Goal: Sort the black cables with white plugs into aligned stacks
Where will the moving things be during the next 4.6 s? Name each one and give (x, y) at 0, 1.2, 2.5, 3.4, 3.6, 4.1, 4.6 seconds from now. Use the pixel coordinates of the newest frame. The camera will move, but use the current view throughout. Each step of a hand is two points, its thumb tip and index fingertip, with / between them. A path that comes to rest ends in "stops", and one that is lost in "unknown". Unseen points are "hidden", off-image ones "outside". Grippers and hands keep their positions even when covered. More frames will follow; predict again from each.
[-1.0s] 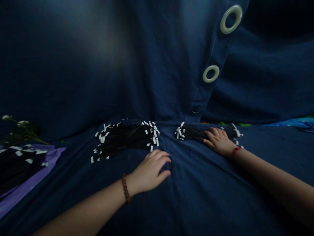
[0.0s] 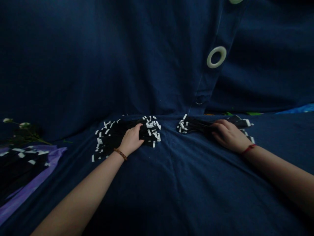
bundle of black cables with white plugs: (129, 133) (106, 123) (157, 189) (116, 156) (105, 146) hidden hidden
black cable with white plugs: hidden hidden (192, 210) (209, 149) (196, 148) (176, 147) (176, 174)
left hand: (142, 138)/(144, 127) (128, 123)/(135, 124) (176, 223)/(180, 194) (133, 136)/(131, 130) (109, 126)/(110, 120) unknown
right hand: (213, 133)/(210, 127) (213, 133)/(212, 129) (221, 223)/(225, 227) unknown

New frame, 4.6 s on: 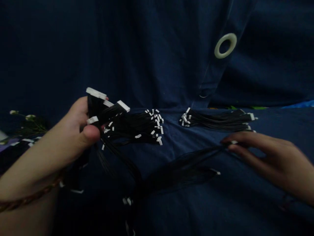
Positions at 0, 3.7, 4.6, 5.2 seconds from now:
right hand: (233, 156)/(225, 148) (220, 182)/(213, 181) (222, 197)/(199, 181) (208, 185)/(193, 173)

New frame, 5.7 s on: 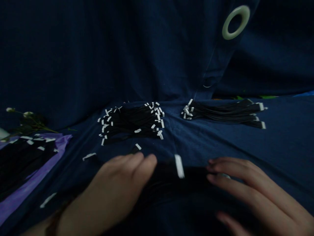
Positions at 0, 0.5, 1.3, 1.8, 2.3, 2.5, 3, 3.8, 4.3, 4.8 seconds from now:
bundle of black cables with white plugs: (167, 184) (170, 182) (167, 182) (173, 182) (169, 182) (170, 179) (169, 184) (189, 172) (223, 96) (222, 110)
black cable with white plugs: (137, 165) (165, 174) hidden hidden hidden hidden hidden hidden hidden hidden
black cable with white plugs: (96, 176) (96, 176) (106, 158) (162, 187) hidden hidden hidden hidden hidden hidden
left hand: (139, 171)/(153, 164) (146, 189)/(162, 182) (124, 152)/(123, 153) (177, 198)/(174, 164) (154, 207)/(157, 163) (161, 208)/(161, 165) (151, 189)/(161, 183) (161, 201)/(171, 185) (189, 218)/(195, 207) (190, 230)/(197, 211)
right hand: (221, 209)/(206, 182) (231, 187)/(216, 182) (220, 171)/(209, 166) (217, 175)/(206, 170) (231, 204)/(203, 195) (216, 181)/(198, 166) (168, 201)/(162, 170) (178, 169)/(167, 160) (208, 100)/(216, 98) (208, 109)/(212, 110)

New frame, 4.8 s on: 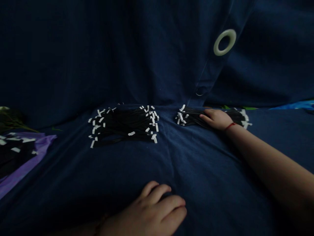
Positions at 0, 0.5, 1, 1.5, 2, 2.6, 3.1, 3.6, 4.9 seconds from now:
black cable with white plugs: hidden hidden (116, 133) (123, 132) (130, 128) (138, 124) (141, 130) (131, 142) hidden
bundle of black cables with white plugs: hidden hidden hidden hidden hidden hidden (131, 152) (130, 149) (130, 143)
left hand: outside/(189, 216) (125, 142)/(127, 129) (130, 134)/(134, 129) (136, 128)/(141, 123) unknown
right hand: (200, 116)/(203, 117) (198, 119)/(199, 110) (148, 149)/(148, 134) (158, 138)/(156, 138) (155, 140)/(155, 142) (155, 140)/(155, 141) (158, 133)/(156, 138) (161, 133)/(159, 134) (155, 150)/(156, 136)

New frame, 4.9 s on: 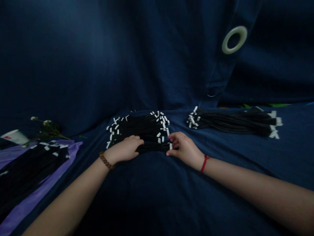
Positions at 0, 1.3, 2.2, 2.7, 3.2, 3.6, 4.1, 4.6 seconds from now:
bundle of black cables with white plugs: (143, 147) (144, 149) (147, 150) (147, 144) (150, 156) (148, 155) (148, 156) (155, 152)
left hand: (136, 152)/(143, 148) (141, 148)/(153, 137) (143, 147)/(153, 140) (140, 146)/(145, 141) (142, 160)/(145, 157) (137, 138)/(139, 134) (142, 139)/(143, 138) (157, 161)/(155, 152)
right hand: (167, 155)/(168, 140) (167, 147)/(166, 142) (173, 153)/(167, 145) (176, 144)/(170, 140) (167, 159)/(163, 145) (170, 153)/(168, 151) (169, 157)/(167, 150) (170, 156)/(165, 145)

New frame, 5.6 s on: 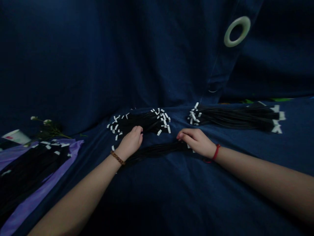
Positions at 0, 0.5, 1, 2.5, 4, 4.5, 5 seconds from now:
bundle of black cables with white plugs: (155, 150) (156, 148) (157, 146) (159, 144) (155, 146) stops
black cable with white plugs: hidden hidden hidden hidden (131, 128) (146, 157) (151, 154)
left hand: (142, 134)/(143, 133) (152, 141)/(153, 139) (156, 162)/(155, 146) (162, 146)/(163, 146) (141, 126)/(143, 126) (162, 151)/(161, 149) (167, 156)/(169, 150)
right hand: (180, 135)/(177, 140) (177, 138)/(176, 139) (181, 132)/(180, 137) (184, 143)/(184, 143) (186, 144)/(184, 142) (189, 145)/(184, 141) (201, 156)/(206, 157)

